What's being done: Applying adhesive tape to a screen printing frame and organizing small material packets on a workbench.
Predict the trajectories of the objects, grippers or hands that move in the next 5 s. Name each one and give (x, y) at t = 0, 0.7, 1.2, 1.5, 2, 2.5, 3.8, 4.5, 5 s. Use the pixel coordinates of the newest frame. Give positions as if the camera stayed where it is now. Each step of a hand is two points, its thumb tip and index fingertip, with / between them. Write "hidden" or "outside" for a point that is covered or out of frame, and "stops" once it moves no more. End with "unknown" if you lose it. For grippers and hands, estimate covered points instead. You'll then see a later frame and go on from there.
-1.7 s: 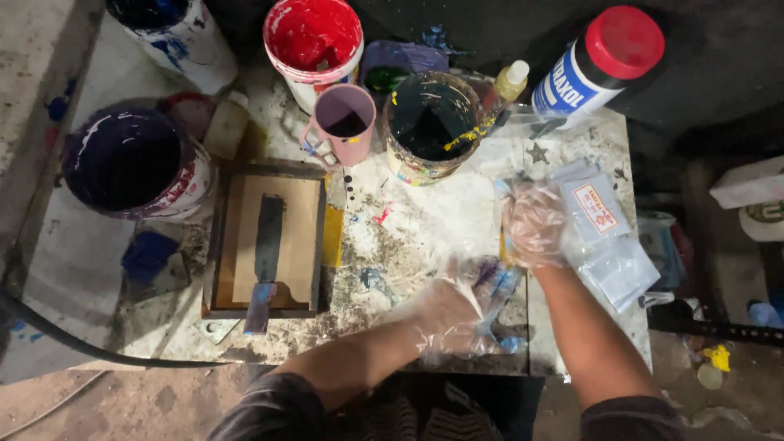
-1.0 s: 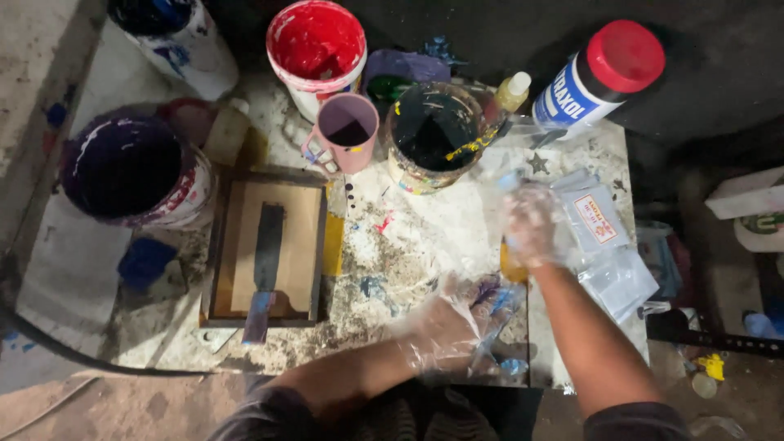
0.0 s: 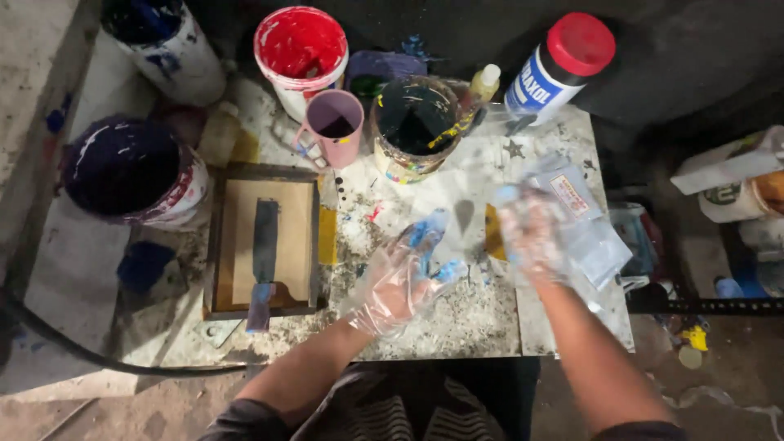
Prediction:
left hand: (379, 221)/(425, 200) (374, 253)/(417, 219) (382, 230)/(413, 224) (381, 230)/(416, 222) (377, 237)/(416, 224) (379, 241)/(421, 224) (396, 267)/(414, 224) (417, 270)/(411, 221) (399, 248)/(415, 215)
right hand: (544, 200)/(531, 193) (470, 233)/(466, 204) (464, 245)/(476, 208) (458, 240)/(477, 206) (470, 258)/(477, 220) (465, 252)/(470, 214) (470, 247)/(490, 202) (469, 239)/(483, 212) (490, 217)/(482, 206)

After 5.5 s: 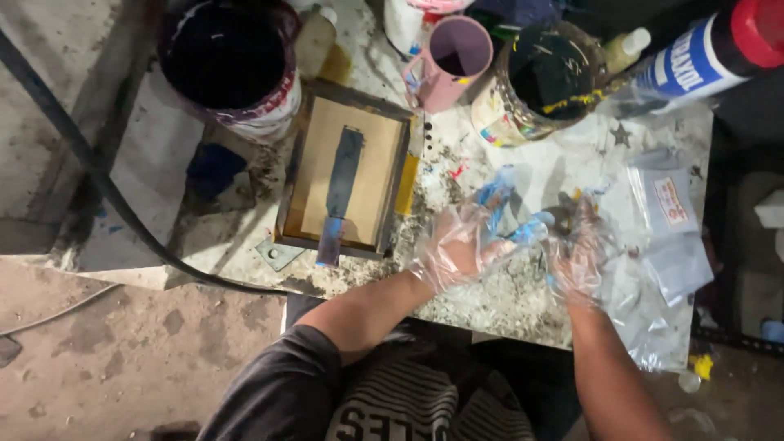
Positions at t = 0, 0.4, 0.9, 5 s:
left hand: (535, 245)/(520, 195) (528, 225)/(524, 183) (518, 203)/(548, 179) (511, 214)/(527, 188)
right hand: (549, 218)/(569, 195) (541, 235)/(575, 200) (526, 235)/(557, 196) (628, 379)/(646, 383)

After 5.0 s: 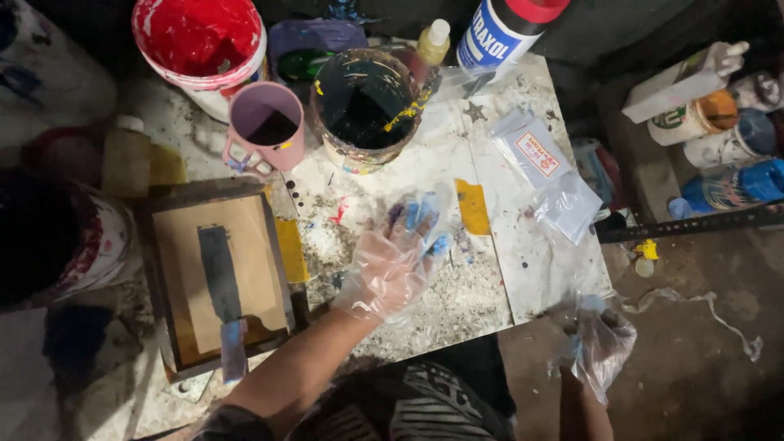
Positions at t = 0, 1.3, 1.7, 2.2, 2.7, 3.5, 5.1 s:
clear plastic sheet: (576, 279) (619, 263) (540, 225) (452, 237) (425, 205) (482, 203) (394, 225)
left hand: (397, 234)/(405, 200) (455, 218)/(477, 199) (445, 244)/(443, 261) (417, 240)/(412, 237) (422, 249)/(420, 250) (428, 224)/(435, 224) (314, 246)/(296, 223)
right hand: (573, 320)/(587, 319) (632, 258)/(662, 256) (591, 189)/(582, 194) (466, 200)/(475, 215) (461, 168)/(470, 152) (589, 179)/(584, 205) (475, 199)/(483, 190)

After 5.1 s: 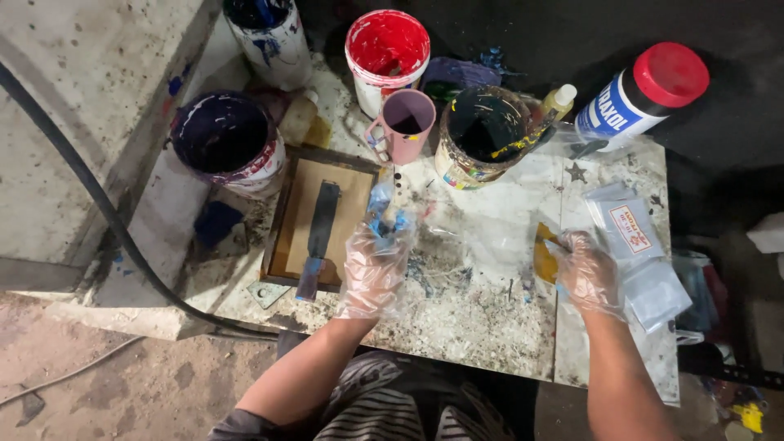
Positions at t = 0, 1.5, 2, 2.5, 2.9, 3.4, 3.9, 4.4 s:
left hand: (398, 231)/(391, 209) (386, 252)/(405, 238) (384, 237)/(405, 228) (398, 226)/(391, 219) (373, 201)/(360, 198) (281, 261)/(269, 249) (277, 255)/(274, 270) (279, 284)/(270, 262)
right hand: (553, 250)/(565, 245) (498, 299)/(505, 275) (466, 271)/(473, 248) (518, 259)/(491, 242) (451, 293)/(471, 257) (454, 288)/(470, 259) (477, 275)/(495, 259) (499, 274)/(513, 248)

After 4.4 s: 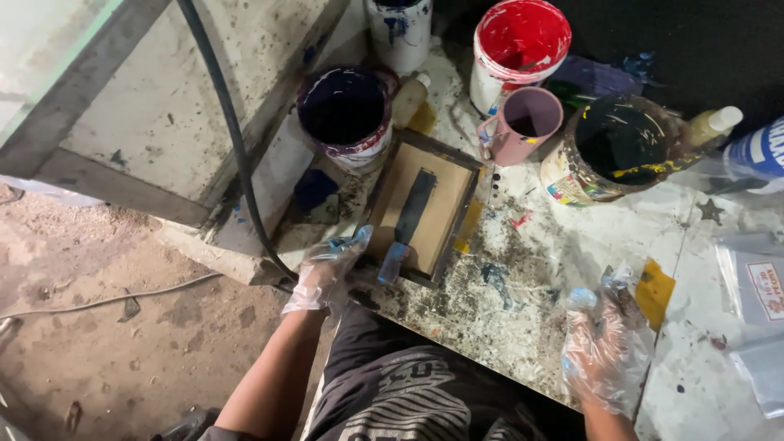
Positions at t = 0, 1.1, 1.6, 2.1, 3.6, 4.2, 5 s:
wooden screen printing frame: (416, 207) (417, 211) (418, 215) (410, 218) (537, 289) (551, 295) (592, 295)
yellow-stained stirring stick: (655, 167) (655, 167) (655, 167) (655, 167) (651, 172) (642, 172) (632, 159)
left hand: (354, 258)/(349, 234) (368, 222)/(359, 234) (360, 229)/(371, 224) (351, 224)/(371, 219) (485, 275)/(479, 272) (507, 281)/(496, 286) (507, 262)/(558, 273)
right hand: (586, 301)/(610, 276) (519, 286)/(529, 263) (517, 287)/(529, 261) (514, 287)/(524, 261) (680, 142)/(695, 156) (684, 151)/(670, 165) (652, 166)/(683, 131)

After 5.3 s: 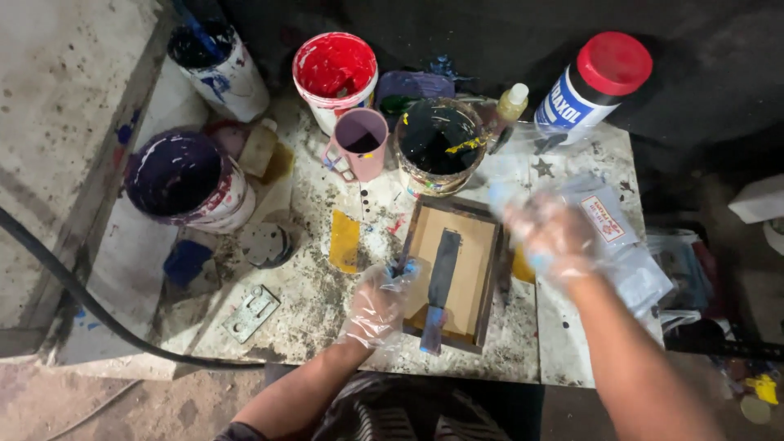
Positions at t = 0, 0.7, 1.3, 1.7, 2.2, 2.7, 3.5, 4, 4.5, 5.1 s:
wooden screen printing frame: (446, 273) (464, 266) (470, 260) (467, 260) (465, 262) (469, 257) (470, 263) stops
paint-stained tub of black ink: (439, 145) (439, 145) (439, 145) (439, 145) (439, 145) (439, 145) (439, 145) (441, 141) (445, 138) (454, 147)
yellow-stained stirring stick: (474, 142) (474, 142) (474, 142) (474, 142) (474, 142) (474, 142) (474, 142) (474, 142) (456, 145) (466, 143)
left hand: (382, 270)/(383, 274) (421, 294)/(428, 290) (395, 299)/(416, 286) (375, 309)/(410, 276) (397, 274)/(414, 263) (312, 319)/(337, 252) (375, 195)/(384, 189) (421, 192)/(425, 152) (430, 156)/(426, 169) (439, 175)/(431, 188)
right hand: (526, 194)/(529, 208) (510, 255)/(519, 275) (512, 255)/(524, 268) (520, 257)/(526, 265) (504, 250)/(520, 267) (509, 255)/(522, 261) (516, 250)/(537, 257) (505, 114)/(497, 110) (474, 149)/(482, 142) (492, 162)/(503, 154)

